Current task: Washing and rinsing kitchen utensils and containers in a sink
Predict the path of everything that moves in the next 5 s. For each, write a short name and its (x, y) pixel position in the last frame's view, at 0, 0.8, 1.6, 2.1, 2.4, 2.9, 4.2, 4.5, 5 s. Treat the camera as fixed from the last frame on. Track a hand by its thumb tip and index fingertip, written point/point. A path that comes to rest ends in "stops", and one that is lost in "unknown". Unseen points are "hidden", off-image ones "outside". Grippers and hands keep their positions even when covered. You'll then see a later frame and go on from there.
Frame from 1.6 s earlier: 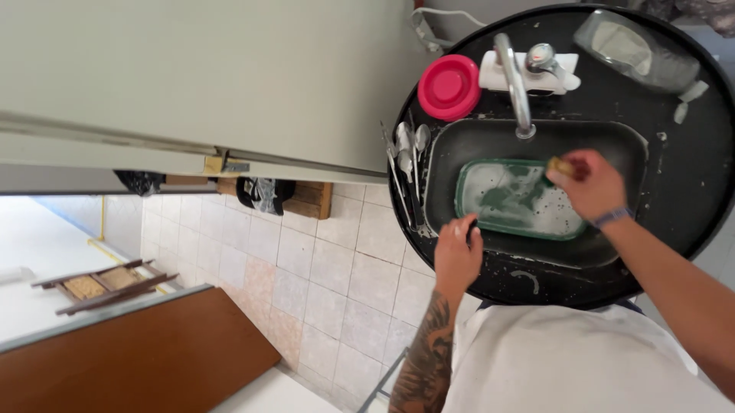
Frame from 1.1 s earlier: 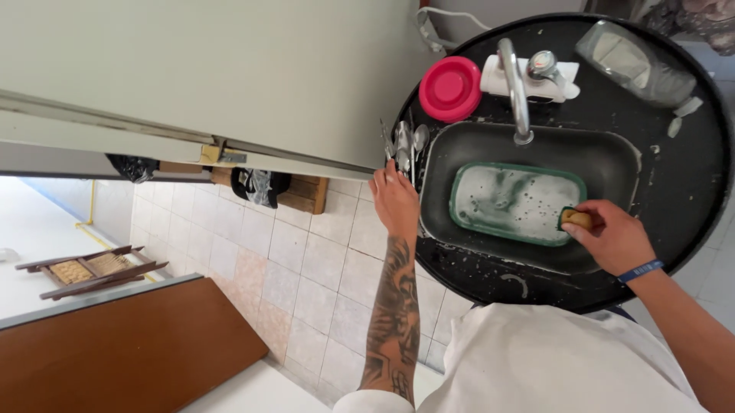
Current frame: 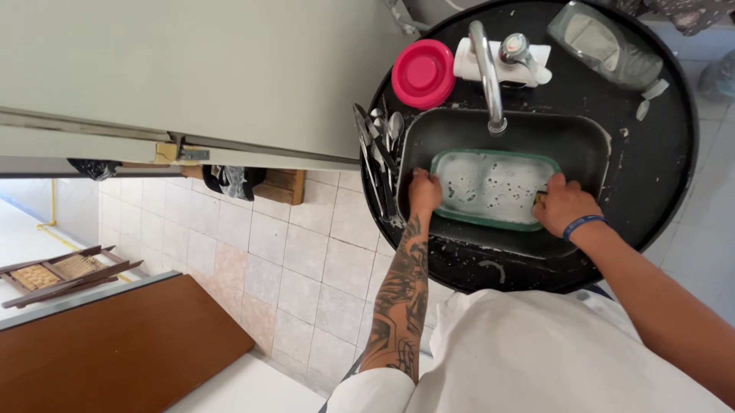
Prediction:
green plastic tray: (495, 189) (516, 199) (516, 185) (500, 183) (491, 185) (508, 178) (475, 184) (471, 167) (527, 150)
green and yellow sponge: (541, 200) (593, 187) (640, 196) hidden hidden hidden (657, 196) stops
chrome tap handle: (524, 55) (524, 55) (524, 55) (524, 55) (521, 51) (506, 53) stops
left hand: (434, 174)/(425, 172) (465, 192)/(468, 187) (443, 165)/(443, 159) (428, 171)/(422, 158) (423, 176)/(419, 165) (431, 172)/(429, 166) (403, 176)/(402, 157) (401, 170)/(399, 144) (454, 153)/(455, 147)
right hand: (536, 206)/(553, 189) (580, 182)/(579, 175) (626, 206)/(643, 172) (551, 86)/(562, 71) (516, 62)/(530, 95) (550, 102)/(549, 96) (541, 153)/(537, 148) (542, 104)/(524, 125) (586, 140)/(595, 112)

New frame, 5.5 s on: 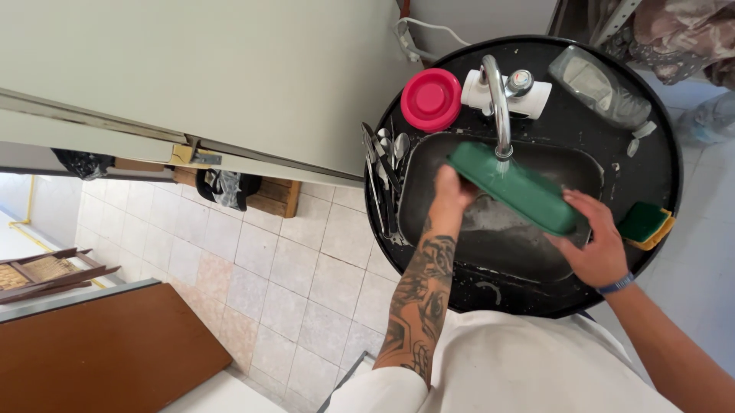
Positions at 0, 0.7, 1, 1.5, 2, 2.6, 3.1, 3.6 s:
green plastic tray: (513, 189) (469, 190) (499, 187) (519, 203) (501, 183) (510, 182) (562, 181) (489, 174)
left hand: (460, 160)/(467, 152) (421, 205)/(414, 171) (429, 200)/(435, 172) (476, 146)/(496, 137) (455, 163)/(467, 180) (435, 201)/(440, 195) (482, 187)/(488, 186) (427, 165)/(420, 147)
right hand: (549, 235)/(567, 197) (530, 181)/(524, 170) (553, 182)/(565, 168) (575, 241)/(547, 252) (548, 206)/(535, 211) (555, 206)/(586, 162) (603, 232)/(644, 185) (538, 195)/(539, 189)

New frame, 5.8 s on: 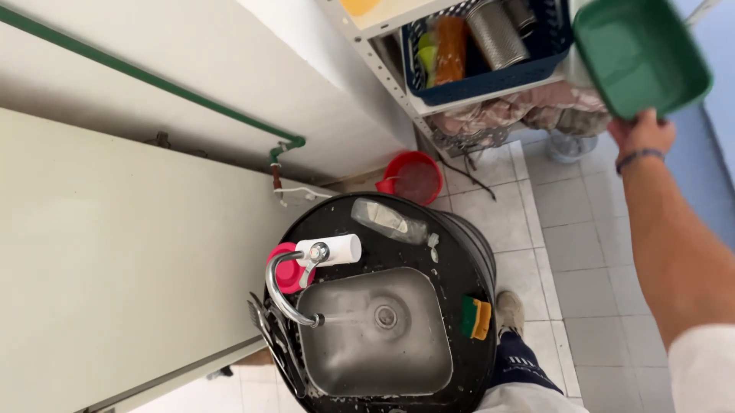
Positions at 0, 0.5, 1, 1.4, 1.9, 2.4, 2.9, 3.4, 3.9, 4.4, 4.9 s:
green plastic tray: (640, 55) (610, 72) hidden hidden hidden hidden hidden hidden hidden hidden hidden
bunch of metal tongs and knives: (273, 338) (273, 338) (273, 338) (279, 329) (271, 352) (291, 370) (335, 303) (322, 313) (330, 316) (366, 323) (349, 314)
right hand: (645, 111)/(650, 111) (583, 116)/(602, 86) (466, 271)/(464, 262) (345, 377)/(348, 367) (304, 347)/(316, 343) (325, 363)/(327, 360) (359, 336)/(374, 339) (359, 303)/(357, 304) (360, 327)/(365, 323) (393, 352)/(401, 324) (363, 314)/(380, 328)

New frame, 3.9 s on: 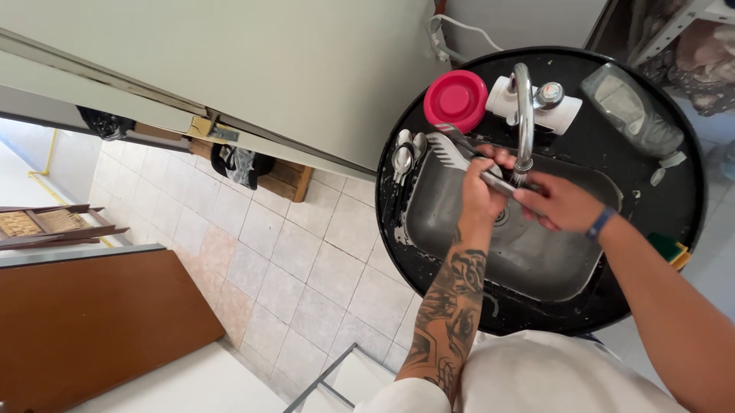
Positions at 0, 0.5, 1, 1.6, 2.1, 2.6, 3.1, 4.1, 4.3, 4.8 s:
bunch of metal tongs and knives: (480, 168) (515, 195) (508, 176) (523, 207) (520, 199) (541, 233) (525, 230) (525, 210) (523, 211) (535, 233)
left hand: (492, 156)/(490, 152) (506, 166)/(512, 173) (509, 169)/(535, 160) (534, 182)/(529, 187) (527, 183)/(529, 185) (561, 198)/(556, 216) (545, 213)/(541, 223) (514, 176)/(502, 194) (496, 171)/(499, 195) (499, 174)/(538, 183)
right hand: (517, 194)/(518, 194) (540, 236)/(557, 215) (531, 183)/(522, 209) (545, 223)/(537, 232) (536, 219)/(543, 250) (541, 249)/(535, 262) (536, 240)/(536, 238) (529, 221)/(534, 217) (532, 224)/(533, 222) (540, 207)/(546, 250)

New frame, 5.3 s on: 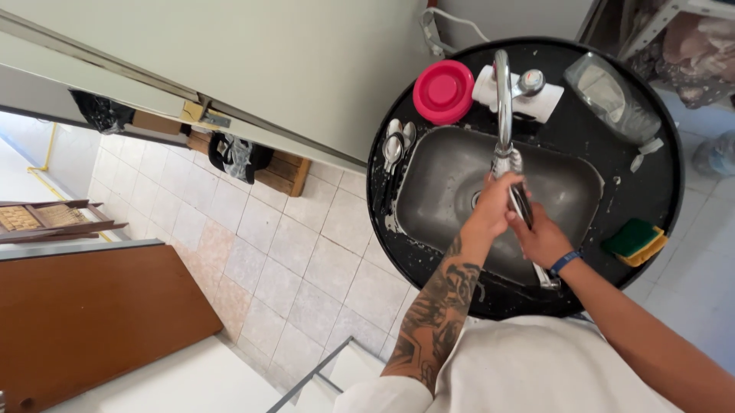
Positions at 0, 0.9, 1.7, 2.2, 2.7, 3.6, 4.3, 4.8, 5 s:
bunch of metal tongs and knives: (518, 206) (506, 175) (501, 169) (450, 206) (452, 218) outside outside hidden hidden
left hand: (522, 177)/(512, 177) (506, 146)/(505, 143) (482, 139)/(500, 142) (471, 193)/(469, 199) (458, 218)/(453, 216) (434, 235)/(425, 227) (462, 246)/(449, 241) (425, 193)/(407, 188) (408, 177)/(366, 162)
right hand: (508, 215)/(517, 220) (496, 187)/(511, 199) (500, 147)/(501, 178) (462, 225)/(468, 209) (464, 238)/(467, 216) outside outside outside (547, 249)/(540, 243)

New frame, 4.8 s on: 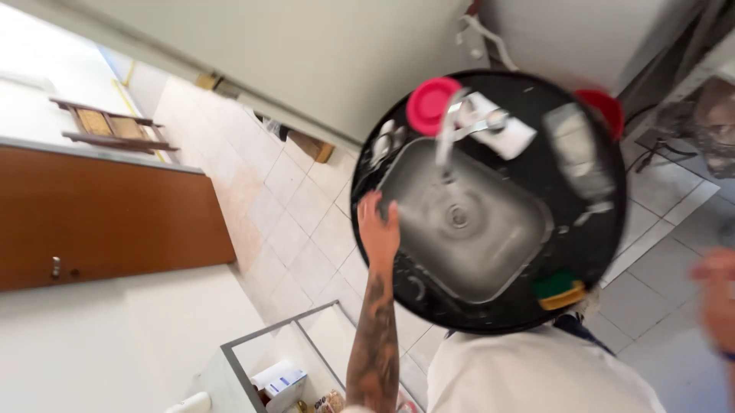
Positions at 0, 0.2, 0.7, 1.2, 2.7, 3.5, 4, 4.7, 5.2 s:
bunch of black-handled spoons: (382, 149) (382, 149) (401, 178) (451, 180) (460, 212) (467, 231) (475, 237) stops
left hand: (394, 203)/(381, 194) (393, 184)/(359, 161) (410, 204)/(402, 195) (471, 175)/(470, 184) (485, 193)/(486, 213) (480, 210)/(458, 211) (473, 217)/(484, 210) (478, 213)/(481, 205) (478, 211)/(475, 205)
right hand: (711, 259)/(694, 279) (472, 283)/(469, 276) (460, 197)/(457, 198) (471, 205)/(486, 202) (447, 250)/(463, 226) (465, 267)/(489, 260) (460, 259)/(470, 260) (464, 259)/(475, 263) (457, 256)/(473, 261)

